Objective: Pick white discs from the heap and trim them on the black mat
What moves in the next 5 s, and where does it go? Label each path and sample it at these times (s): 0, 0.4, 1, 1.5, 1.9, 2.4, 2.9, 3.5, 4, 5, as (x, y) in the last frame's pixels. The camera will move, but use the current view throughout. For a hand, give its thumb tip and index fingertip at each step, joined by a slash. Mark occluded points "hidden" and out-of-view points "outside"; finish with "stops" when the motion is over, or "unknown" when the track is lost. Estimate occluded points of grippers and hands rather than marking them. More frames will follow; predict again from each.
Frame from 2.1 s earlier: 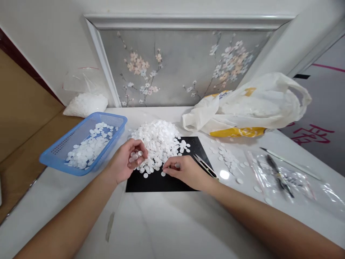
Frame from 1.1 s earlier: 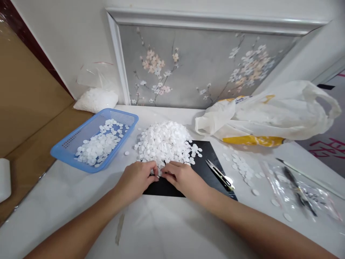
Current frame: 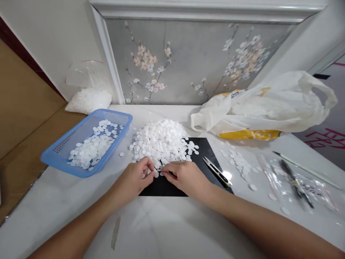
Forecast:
handful of white discs: hidden (144, 180) (151, 180) (149, 174) (147, 172) (152, 177) (146, 172) hidden hidden (147, 180)
small white disc: (162, 173) (165, 169) (161, 167) (164, 167) (222, 203) (222, 203) (231, 173) hidden hidden hidden
left hand: (153, 172)/(151, 174) (158, 172)/(149, 173) (160, 160)/(163, 174) (164, 165)/(161, 172) (165, 167)/(164, 171) (167, 161)/(170, 166) (164, 170)/(166, 166) (146, 151)/(145, 164) (162, 165)/(166, 173) (162, 166)/(164, 171)
right hand: (167, 172)/(163, 177) (165, 164)/(169, 169) (163, 165)/(165, 170) (164, 161)/(169, 167) (191, 157)/(193, 159) (235, 191)/(226, 189) (222, 170)/(233, 180) (169, 165)/(168, 165) (165, 172)/(162, 176) (164, 168)/(166, 165)

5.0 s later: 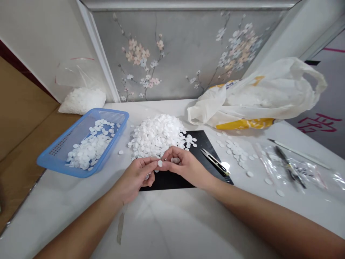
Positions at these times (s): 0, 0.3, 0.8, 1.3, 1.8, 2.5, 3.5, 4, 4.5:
handful of white discs: (147, 176) (145, 173) (142, 168) (138, 165) (146, 170) (143, 163) hidden hidden hidden
left hand: (161, 161)/(163, 166) (162, 161)/(161, 168) (152, 154)/(149, 161) (146, 151)/(143, 163) (159, 155)/(160, 162) (162, 157)/(160, 156) (152, 152)/(147, 160) (157, 169)/(159, 174) (159, 176)/(159, 172)
right hand: (163, 163)/(165, 160) (161, 164)/(169, 166) (170, 149)/(171, 151) (166, 153)/(165, 155) (159, 156)/(162, 160) (160, 159)/(163, 159) (164, 157)/(163, 157) (173, 170)/(169, 174) (188, 175)/(186, 179)

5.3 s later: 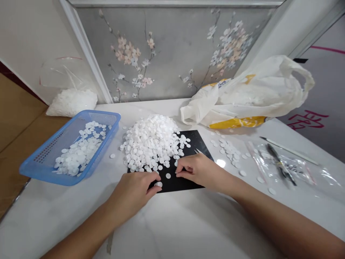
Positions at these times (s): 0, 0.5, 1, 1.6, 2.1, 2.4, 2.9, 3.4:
left hand: (158, 185)/(160, 183) (164, 182)/(169, 185) (151, 175)/(155, 177) (158, 184)/(159, 184) (152, 175)/(150, 179) (155, 184)/(155, 185) (151, 172)/(145, 176) (140, 160)/(143, 165)
right hand: (179, 176)/(179, 179) (171, 174)/(163, 174) (173, 171)/(165, 172) (181, 169)/(179, 170) (181, 172)/(183, 170) (170, 185)/(165, 184) (172, 178)/(171, 181) (175, 172)/(172, 173)

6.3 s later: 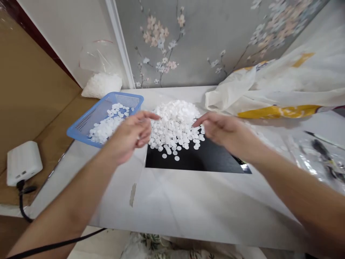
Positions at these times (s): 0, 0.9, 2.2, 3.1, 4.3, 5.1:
left hand: (150, 118)/(156, 119) (162, 149)/(167, 151) (166, 156)/(165, 157) (166, 155)/(169, 156) (154, 147)/(156, 153) (150, 141)/(146, 140)

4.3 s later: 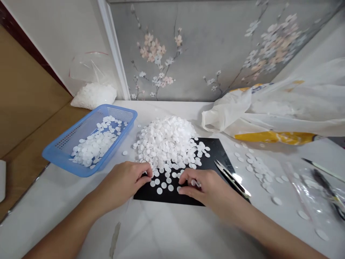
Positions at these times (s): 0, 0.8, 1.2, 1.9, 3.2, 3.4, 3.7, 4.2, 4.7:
left hand: (148, 176)/(149, 183) (143, 173)/(138, 170) (154, 180)/(151, 184) (162, 182)/(160, 185) (149, 164)/(150, 165) (158, 180)/(159, 182) (158, 182)/(154, 186) (159, 163)/(160, 169) (160, 173)/(159, 174)
right hand: (181, 188)/(183, 189) (182, 183)/(188, 183) (173, 187)/(170, 192) (178, 170)/(176, 173) (186, 166)/(190, 164) (172, 169)/(170, 172) (169, 175)/(168, 180) (177, 162)/(176, 162) (170, 166)/(172, 172)

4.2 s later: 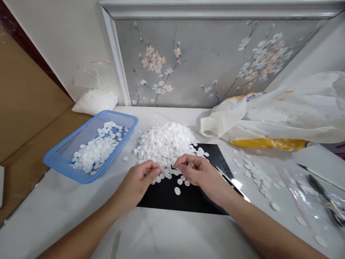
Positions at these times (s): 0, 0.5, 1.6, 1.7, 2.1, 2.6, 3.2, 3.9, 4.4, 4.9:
handful of white discs: hidden hidden (153, 192) (154, 185) hidden hidden hidden hidden hidden hidden
small white disc: hidden (171, 174) (174, 183) (174, 184) (172, 187) hidden hidden hidden hidden hidden
left hand: (161, 169)/(161, 175) (162, 179)/(160, 180) (163, 183)/(163, 185) (171, 183)/(168, 190) (176, 180)/(166, 192) (157, 166)/(150, 180) (83, 150)/(85, 131) (161, 178)/(169, 183) (177, 194)/(176, 205) outside
right hand: (178, 168)/(177, 168) (172, 172)/(173, 178) (173, 178)/(182, 184) (172, 179)/(181, 186) (167, 191)/(175, 196) (175, 160)/(194, 182) (85, 123)/(91, 128) (180, 179)/(177, 183) (178, 189)/(178, 199) (180, 185)/(179, 188)

